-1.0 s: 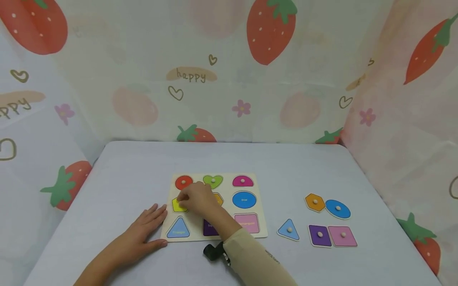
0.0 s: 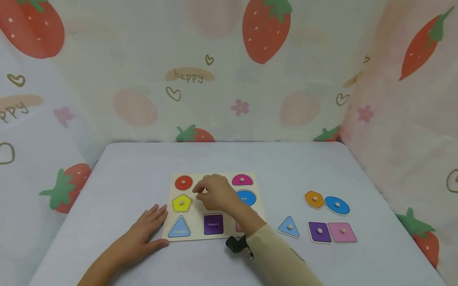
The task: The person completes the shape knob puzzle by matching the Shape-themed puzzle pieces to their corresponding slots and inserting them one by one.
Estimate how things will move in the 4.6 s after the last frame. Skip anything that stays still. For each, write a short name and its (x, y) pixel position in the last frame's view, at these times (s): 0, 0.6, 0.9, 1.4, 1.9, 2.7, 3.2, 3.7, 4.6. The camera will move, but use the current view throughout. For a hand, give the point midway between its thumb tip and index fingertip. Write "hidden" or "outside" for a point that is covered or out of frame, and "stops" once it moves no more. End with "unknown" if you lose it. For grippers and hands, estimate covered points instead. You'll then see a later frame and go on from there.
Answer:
orange hexagon puzzle piece: (314, 199) (314, 199) (314, 199) (314, 199) (314, 199) (314, 199) (313, 198) (309, 195) (275, 185)
right hand: (195, 191) (238, 191) (264, 190) (291, 186) (301, 188) (305, 193) (305, 193) (300, 190) (268, 181)

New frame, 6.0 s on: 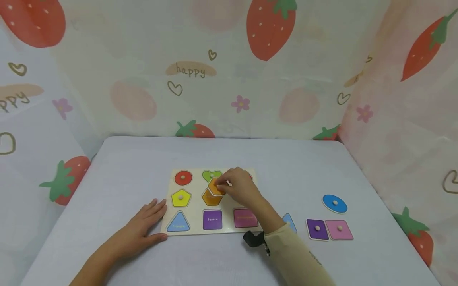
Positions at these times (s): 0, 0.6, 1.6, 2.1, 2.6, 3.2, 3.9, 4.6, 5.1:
orange hexagon puzzle piece: (218, 188) (213, 194) stops
right hand: (215, 183) (211, 190) (208, 192) (208, 192) (214, 187) (256, 180) (302, 178) (312, 191) (311, 195)

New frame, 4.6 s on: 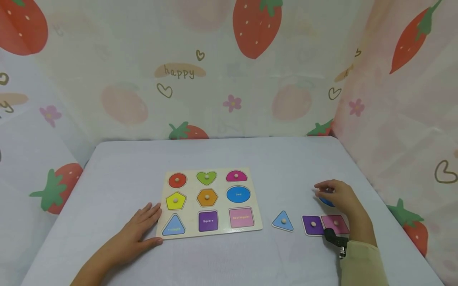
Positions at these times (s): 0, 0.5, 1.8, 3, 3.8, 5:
blue oval puzzle piece: (328, 198) (328, 198) (330, 198) (279, 172) (240, 187) (238, 194)
right hand: (307, 188) (306, 192) (318, 194) (272, 168) (236, 182) (233, 189)

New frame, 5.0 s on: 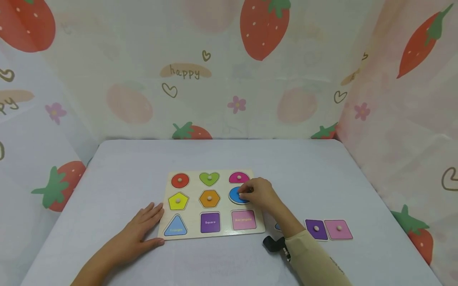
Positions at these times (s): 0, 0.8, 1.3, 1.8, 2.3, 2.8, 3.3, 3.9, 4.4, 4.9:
light blue triangle puzzle piece: (279, 226) (279, 226) (279, 226) (279, 226) (279, 226) (279, 226) (279, 226) (287, 226) (282, 218) (261, 211)
right hand: (236, 191) (236, 191) (238, 196) (249, 198) (265, 203) (269, 212) (273, 214) (278, 219) (274, 212) (254, 205)

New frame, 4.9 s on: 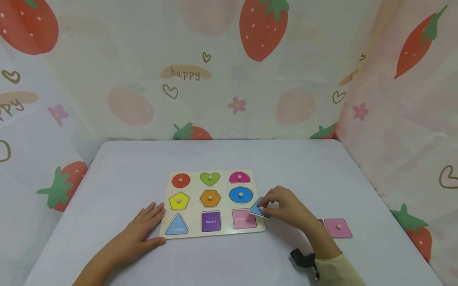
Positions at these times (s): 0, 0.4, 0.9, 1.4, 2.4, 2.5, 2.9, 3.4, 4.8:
light blue triangle puzzle piece: (260, 209) (236, 207) (205, 208) (189, 212) (182, 221) (181, 222) (176, 225) (179, 220) (175, 226)
right hand: (254, 205) (232, 204) (203, 205) (188, 207) (180, 214) (179, 214) (175, 217) (177, 213) (174, 220)

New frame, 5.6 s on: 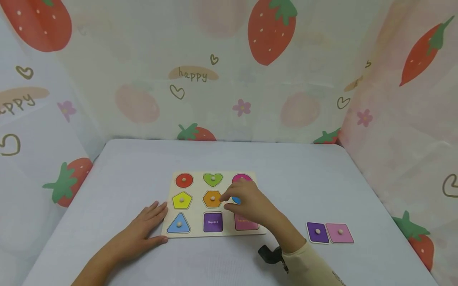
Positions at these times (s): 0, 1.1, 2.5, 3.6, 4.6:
purple square puzzle piece: (318, 233) (318, 233) (318, 233) (311, 225) (275, 210)
right hand: (220, 201) (279, 204) (306, 224) (302, 218) (268, 204)

